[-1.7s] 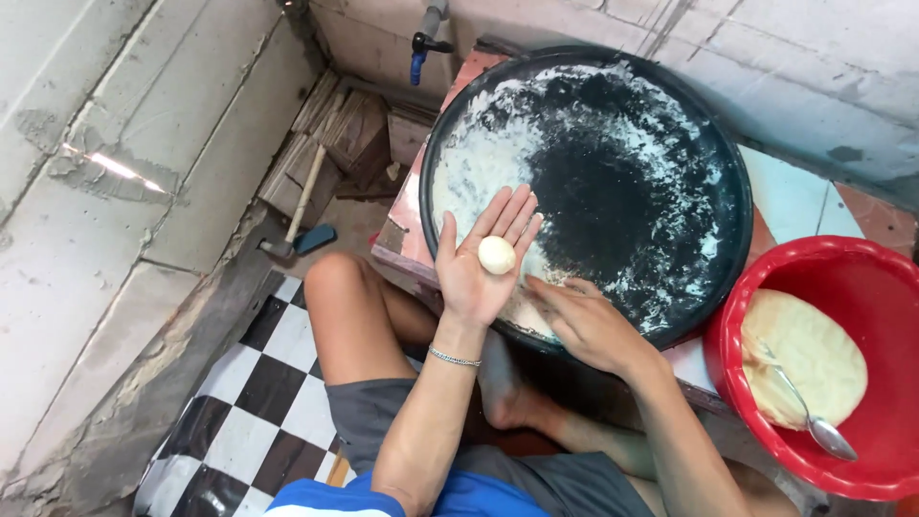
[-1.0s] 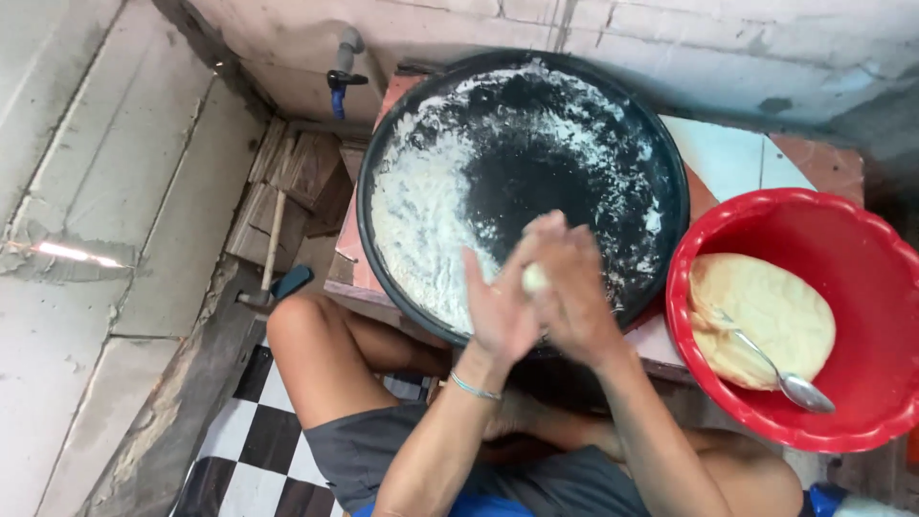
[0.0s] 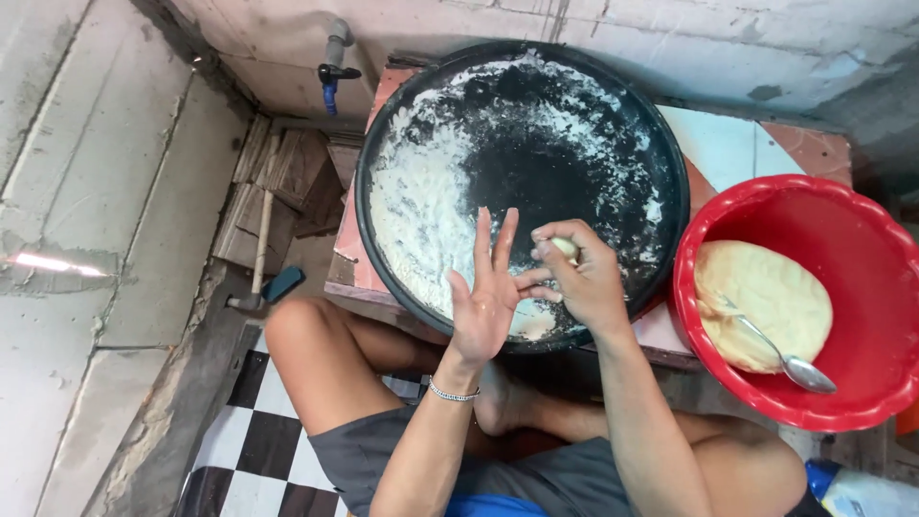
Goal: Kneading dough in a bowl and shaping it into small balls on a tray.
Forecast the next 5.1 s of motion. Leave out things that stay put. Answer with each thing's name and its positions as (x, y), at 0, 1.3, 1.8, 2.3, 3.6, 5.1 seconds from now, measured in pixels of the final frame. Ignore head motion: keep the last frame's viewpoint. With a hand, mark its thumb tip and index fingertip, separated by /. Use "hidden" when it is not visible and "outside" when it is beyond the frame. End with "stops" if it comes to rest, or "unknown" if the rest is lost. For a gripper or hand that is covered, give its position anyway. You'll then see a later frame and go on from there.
small pale dough ball: (564, 248) hidden (535, 276) (524, 275) hidden (555, 271)
left hand: (442, 272)/(485, 210) (434, 255)/(479, 192) (521, 234)/(545, 210) (512, 233)/(528, 241) (469, 213)/(530, 185) (451, 244)/(547, 203)
right hand: (544, 243)/(540, 229) (548, 272)/(544, 265) (536, 272)/(522, 231) (530, 293)/(524, 252) (508, 281)/(483, 242) (544, 275)/(547, 205)

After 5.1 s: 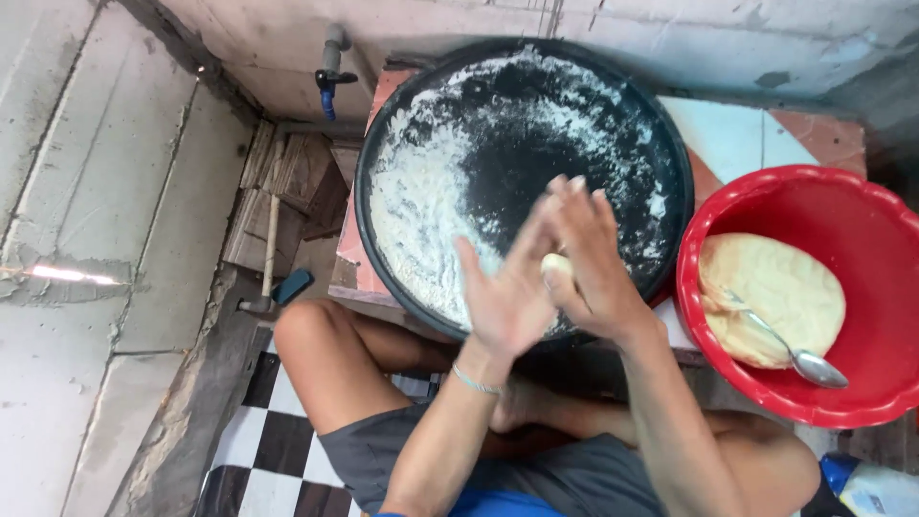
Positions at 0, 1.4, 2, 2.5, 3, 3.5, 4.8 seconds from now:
left hand: (451, 243)/(548, 200) (496, 348)/(503, 281) (454, 237)/(539, 187) (490, 281)/(584, 254) (457, 282)/(525, 224) (468, 299)/(524, 270) (484, 287)/(560, 251)
right hand: (545, 272)/(547, 202) (545, 280)/(516, 192) (511, 346)/(470, 298) (542, 302)/(513, 252) (511, 389)/(465, 348) (541, 329)/(531, 260) (490, 364)/(470, 322)

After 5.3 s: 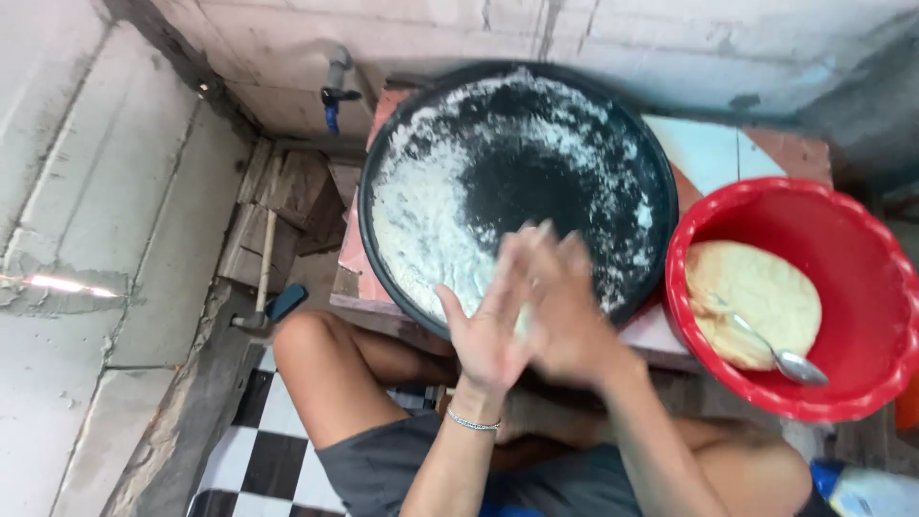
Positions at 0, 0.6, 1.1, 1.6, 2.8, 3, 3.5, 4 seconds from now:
small pale dough ball: (524, 319) (520, 340) (533, 330) (535, 335) (527, 300) (518, 297) (496, 288) (505, 282)
left hand: (429, 290)/(506, 244) (445, 293)/(518, 279) (466, 310)/(544, 262) (478, 319)/(518, 249) (571, 290)/(558, 282) (532, 277)/(558, 280) (525, 265)/(536, 266) (522, 268)/(537, 275)
right hand: (528, 330)/(506, 264) (511, 374)/(488, 319) (578, 300)/(560, 239) (619, 312)/(555, 255) (594, 326)/(534, 243) (615, 318)/(531, 248) (554, 322)/(524, 279) (540, 314)/(525, 290)

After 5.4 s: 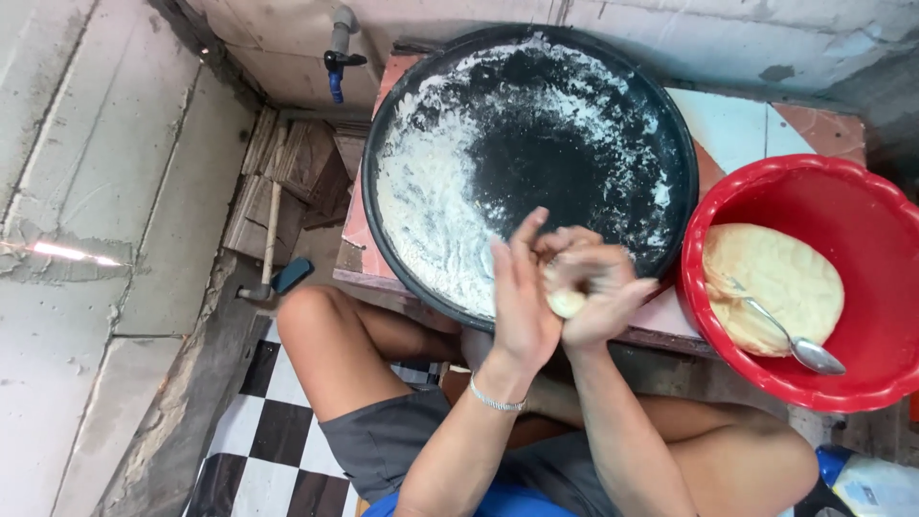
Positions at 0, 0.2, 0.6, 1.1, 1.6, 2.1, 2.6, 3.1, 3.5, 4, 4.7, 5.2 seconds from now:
small pale dough ball: (566, 302) (582, 304) (520, 263) (544, 266) (537, 264) (525, 257) (508, 253) (531, 274) (532, 267) (576, 291) (570, 296) (563, 314)
left hand: (490, 244)/(541, 204) (536, 257)/(555, 220) (536, 244)/(548, 234) (583, 266)/(586, 238) (564, 257)/(574, 230) (554, 252)/(551, 218) (533, 245)/(536, 216) (533, 252)/(559, 229) (552, 278)/(565, 234) (502, 239)/(561, 202) (514, 250)/(541, 205) (488, 242)/(535, 204)
right hand: (655, 292)/(554, 263) (668, 263)/(600, 246) (632, 247)/(652, 213) (591, 269)/(639, 218) (566, 264)/(628, 207) (582, 256)/(624, 213) (574, 267)/(613, 222) (521, 288)/(591, 203) (541, 294)/(591, 194) (637, 266)/(560, 267) (670, 268)/(586, 228) (676, 284)/(567, 302)

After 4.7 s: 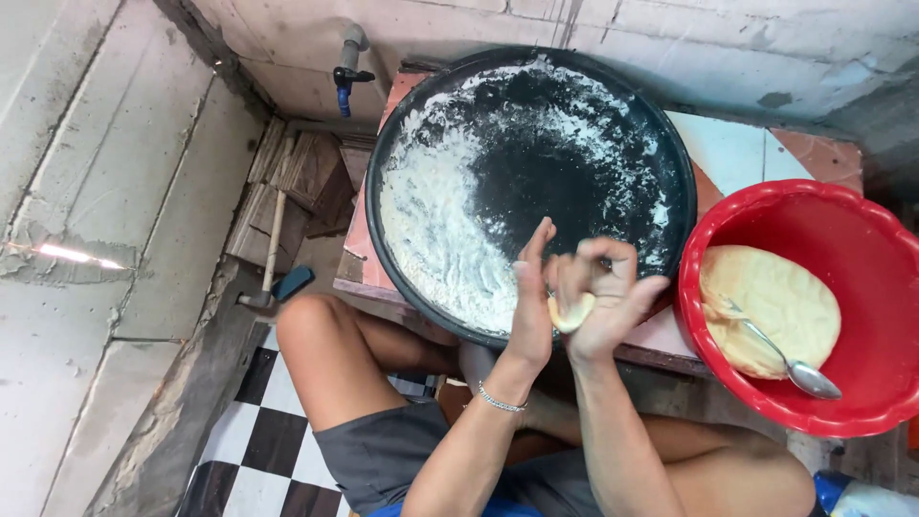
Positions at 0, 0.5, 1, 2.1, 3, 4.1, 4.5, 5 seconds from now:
small pale dough ball: (572, 313) (564, 331) (551, 325) (538, 333) (558, 325) (539, 330) (540, 325) (550, 341)
left hand: (517, 266)/(544, 222) (491, 257)/(538, 221) (460, 275)/(522, 233) (466, 283)/(535, 264) (493, 276)/(530, 226) (462, 280)/(528, 246) (486, 284)/(546, 241) (499, 265)/(534, 235)
right hand: (670, 288)/(588, 246) (677, 304)/(568, 319) (641, 355)/(526, 315) (631, 343)/(550, 271) (659, 304)/(589, 255) (623, 352)/(512, 305) (578, 285)/(563, 229) (677, 319)/(571, 291)

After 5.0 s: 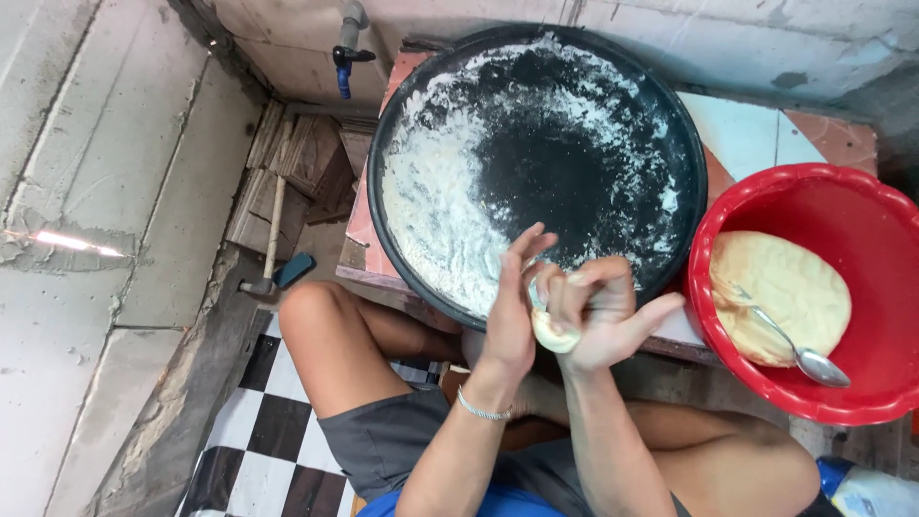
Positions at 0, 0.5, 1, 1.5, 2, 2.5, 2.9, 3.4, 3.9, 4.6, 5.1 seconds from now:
small pale dough ball: (554, 332) (548, 345) (543, 330) (549, 316) (560, 329) (561, 333) (532, 307) (547, 320) (559, 324) (605, 348) (577, 350)
left hand: (503, 254)/(538, 224) (457, 267)/(535, 230) (474, 276)/(541, 257) (500, 285)/(586, 259) (511, 274)/(549, 218) (458, 277)/(530, 225) (491, 278)/(563, 287) (496, 292)/(540, 239) (518, 281)/(539, 225) (500, 301)/(553, 244) (454, 282)/(528, 246)
right hand: (685, 310)/(576, 280) (670, 369)/(546, 326) (650, 354)/(562, 278) (596, 313)/(591, 220) (653, 315)/(568, 286) (677, 327)/(576, 293) (552, 280)/(566, 229) (616, 282)/(604, 237) (669, 293)/(604, 261) (713, 341)/(600, 305) (619, 343)/(544, 340)

